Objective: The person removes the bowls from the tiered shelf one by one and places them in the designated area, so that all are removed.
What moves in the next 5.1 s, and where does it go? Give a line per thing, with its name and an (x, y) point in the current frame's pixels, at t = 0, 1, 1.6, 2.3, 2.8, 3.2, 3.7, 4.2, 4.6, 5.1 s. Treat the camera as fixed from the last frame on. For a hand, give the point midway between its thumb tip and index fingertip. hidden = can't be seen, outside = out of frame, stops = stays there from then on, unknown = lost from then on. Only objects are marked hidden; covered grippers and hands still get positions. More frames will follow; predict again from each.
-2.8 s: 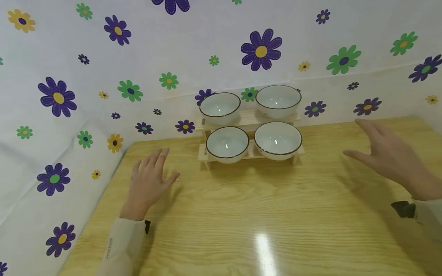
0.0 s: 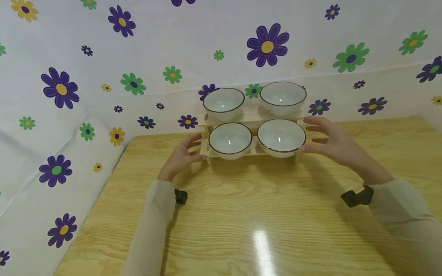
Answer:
white bowl with brown rim: (282, 138) (282, 138) (280, 138) (283, 144) (279, 152) (273, 160) (262, 169) (249, 178) (242, 181) (230, 185)
right hand: (300, 133) (282, 138) (285, 137) (287, 143) (284, 152) (278, 160) (268, 169) (256, 177) (249, 179) (237, 181)

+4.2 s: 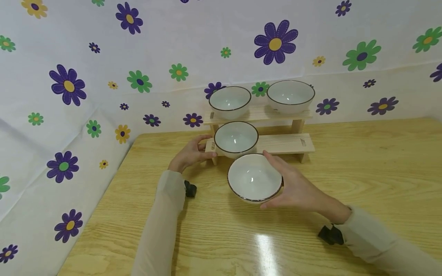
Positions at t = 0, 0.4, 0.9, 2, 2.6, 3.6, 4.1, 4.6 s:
white bowl with brown rim: (255, 178) (247, 181) (235, 184) (216, 189) stops
right hand: (262, 176) (254, 178) (243, 180) (229, 183) (262, 165) (258, 139) (251, 140) (244, 140)

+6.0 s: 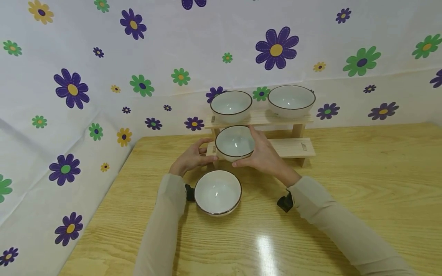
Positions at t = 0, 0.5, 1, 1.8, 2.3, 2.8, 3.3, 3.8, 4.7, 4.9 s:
pale bowl with dark rim: (236, 143) (243, 141) (248, 147) (253, 151) (258, 157) (262, 163) (265, 166) (267, 172) (267, 180) (268, 183)
right hand: (242, 143) (250, 140) (255, 146) (260, 151) (266, 155) (269, 161) (272, 166) (273, 171) (273, 177) (273, 180)

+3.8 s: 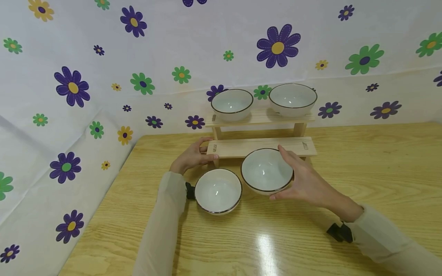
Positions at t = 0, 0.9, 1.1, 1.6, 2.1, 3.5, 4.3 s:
pale bowl with dark rim: (267, 171) (268, 179) (268, 182) (269, 186) (271, 190) stops
right hand: (274, 170) (274, 176) (274, 179) (275, 184) (275, 188) (315, 121) (307, 106)

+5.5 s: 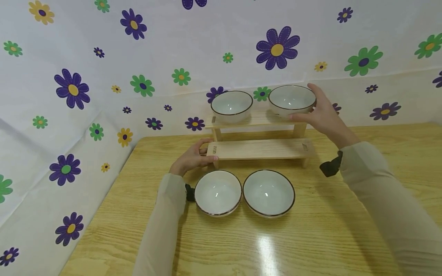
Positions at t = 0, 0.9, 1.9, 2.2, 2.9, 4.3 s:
large bowl with dark rim: (292, 100) (292, 101) (307, 108) (310, 112) (315, 120) (323, 135)
right hand: (296, 100) (290, 103) (310, 108) (314, 112) (319, 120) (327, 137)

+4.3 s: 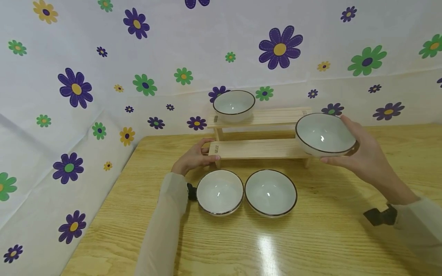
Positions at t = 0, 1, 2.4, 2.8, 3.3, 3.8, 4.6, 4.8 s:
large bowl with dark rim: (326, 135) (329, 151) (329, 177) (328, 182) (326, 186) (327, 190) stops
right hand: (330, 137) (333, 153) (335, 176) (333, 180) (331, 184) (333, 186) (331, 191) (331, 190)

